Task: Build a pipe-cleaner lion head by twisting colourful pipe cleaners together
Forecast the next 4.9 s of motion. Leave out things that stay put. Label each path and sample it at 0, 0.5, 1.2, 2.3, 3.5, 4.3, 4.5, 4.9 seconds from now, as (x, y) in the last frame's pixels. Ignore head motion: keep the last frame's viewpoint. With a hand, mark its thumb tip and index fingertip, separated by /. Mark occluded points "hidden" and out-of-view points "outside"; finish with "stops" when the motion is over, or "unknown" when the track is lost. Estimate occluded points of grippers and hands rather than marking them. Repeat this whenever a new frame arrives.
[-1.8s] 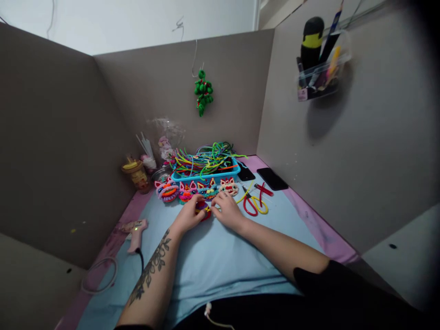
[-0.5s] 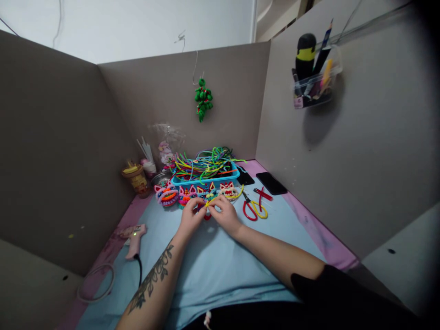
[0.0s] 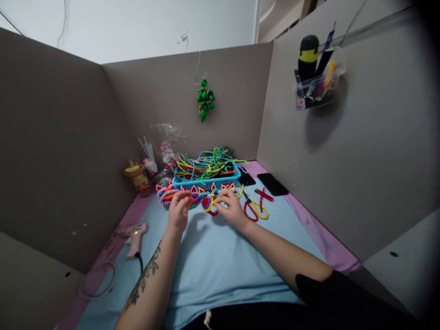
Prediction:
red, purple and yellow pipe-cleaner lion head frame: (210, 204) (211, 203) (213, 201) (213, 198) (214, 193) (209, 207) (210, 208) (208, 204)
left hand: (188, 198)/(189, 194) (198, 206)/(196, 207) (205, 214)/(207, 220) (211, 209)/(204, 206) (213, 209)/(204, 206) (204, 207)/(205, 197) (208, 212)/(208, 197) (208, 210)/(206, 199)
right hand: (217, 203)/(215, 205) (219, 203)/(216, 205) (222, 200)/(219, 201) (219, 196)/(219, 199) (219, 192)/(221, 195) (217, 209)/(214, 210) (217, 209)/(212, 210) (216, 207)/(212, 207)

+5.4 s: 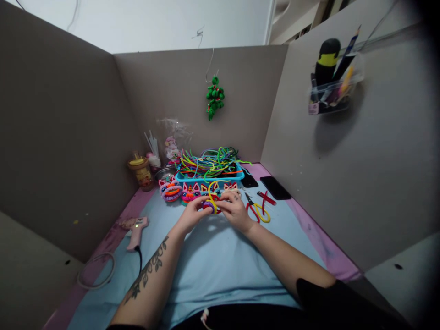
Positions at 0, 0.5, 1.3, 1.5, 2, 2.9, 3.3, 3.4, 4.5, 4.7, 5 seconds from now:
red, purple and yellow pipe-cleaner lion head frame: (212, 204) (213, 209) (212, 208) (210, 200) (213, 198) (207, 194) (205, 197) (206, 197) (210, 200) (212, 202) (214, 207)
left hand: (213, 209)/(212, 199) (208, 206)/(211, 202) (210, 205)/(211, 210) (205, 200)/(207, 203) (209, 201)/(210, 205) (199, 195)/(202, 201) (198, 194)/(201, 195) (199, 195)/(202, 195) (205, 199)/(206, 205) (208, 201)/(210, 207) (211, 205)/(212, 209)
right hand: (221, 206)/(214, 204) (221, 208)/(214, 208) (222, 208)/(214, 206) (223, 203)/(219, 201) (215, 202)/(216, 205) (232, 191)/(224, 190) (233, 189)/(232, 196) (229, 193)/(228, 196) (252, 183)/(254, 184) (236, 192)/(233, 196) (220, 209)/(215, 205)

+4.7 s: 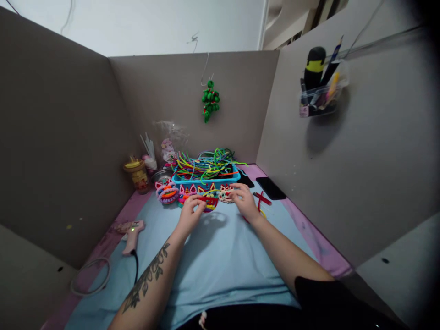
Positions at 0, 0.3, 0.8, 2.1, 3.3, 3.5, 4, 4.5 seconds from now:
red, purple and yellow pipe-cleaner lion head frame: (209, 204) (211, 208) (209, 208) (213, 208) (208, 201) (208, 203) (214, 220) (215, 232)
left hand: (205, 202)/(206, 208) (208, 206)/(209, 211) (207, 206)/(208, 212) (210, 212)/(212, 212) (213, 208)/(206, 194) (210, 208)/(205, 195) (209, 224)/(213, 207) (208, 235)/(217, 219)
right hand: (232, 193)/(229, 197) (217, 210)/(211, 206) (227, 198)/(225, 200) (249, 183)/(247, 186) (214, 206)/(213, 206) (220, 200)/(218, 203) (226, 197)/(226, 192) (233, 194)/(230, 190)

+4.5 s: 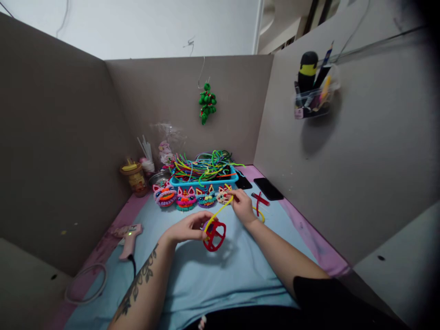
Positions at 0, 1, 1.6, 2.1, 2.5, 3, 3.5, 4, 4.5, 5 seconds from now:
red, purple and yellow pipe-cleaner lion head frame: (214, 235) (210, 226) (209, 222) (207, 210) (207, 207) (208, 205) (207, 204) (210, 209) (210, 207) (204, 208)
left hand: (207, 238)/(216, 221) (208, 228)/(213, 213) (210, 227)/(214, 212) (208, 213)/(202, 200) (210, 211)/(204, 199) (206, 207)/(200, 200) (205, 206)/(200, 199) (205, 205)/(207, 198) (207, 207)/(208, 200) (204, 205)/(203, 199)
right hand: (231, 196)/(228, 192) (218, 210)/(219, 209) (211, 219)/(210, 219) (212, 210)/(211, 210) (212, 208)/(211, 208) (222, 201)/(222, 198) (224, 204)/(223, 201) (221, 203)/(221, 202) (215, 211)/(214, 208) (206, 226)/(200, 215)

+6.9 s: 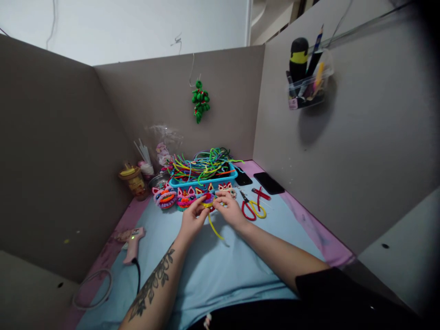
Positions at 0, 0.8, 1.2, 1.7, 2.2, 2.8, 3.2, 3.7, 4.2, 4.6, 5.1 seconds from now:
left hand: (210, 210)/(206, 197) (206, 207)/(207, 202) (210, 208)/(209, 202) (210, 208)/(207, 203) (203, 204)/(200, 200) stops
right hand: (214, 202)/(213, 205) (213, 204)/(212, 208) (213, 205)/(213, 208) (213, 205)/(213, 205) (200, 225)/(200, 223) (200, 222)/(204, 229) (200, 246)/(199, 251) (211, 208)/(209, 209) (203, 218)/(205, 214) (208, 217)/(203, 216) (211, 212)/(209, 212)

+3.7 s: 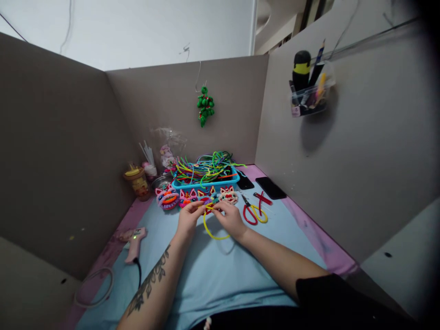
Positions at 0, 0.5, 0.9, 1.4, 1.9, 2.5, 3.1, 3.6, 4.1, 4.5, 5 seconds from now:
left hand: (205, 207)/(203, 203) (205, 206)/(203, 202) (206, 207)/(204, 202) (206, 207)/(204, 203) (209, 209)/(207, 204) (207, 207)/(204, 202) (203, 205)/(201, 200) (208, 207)/(208, 201) (212, 210)/(213, 204) (210, 209)/(210, 204) (209, 207)/(207, 205)
right hand: (213, 210)/(211, 211) (205, 219)/(207, 216) (209, 219)/(204, 217) (213, 214)/(211, 214) (216, 208)/(212, 209) (212, 209)/(208, 207) (210, 211)/(204, 205) (211, 206)/(210, 206) (212, 206)/(215, 210) (211, 208)/(212, 210) (216, 204)/(216, 207)

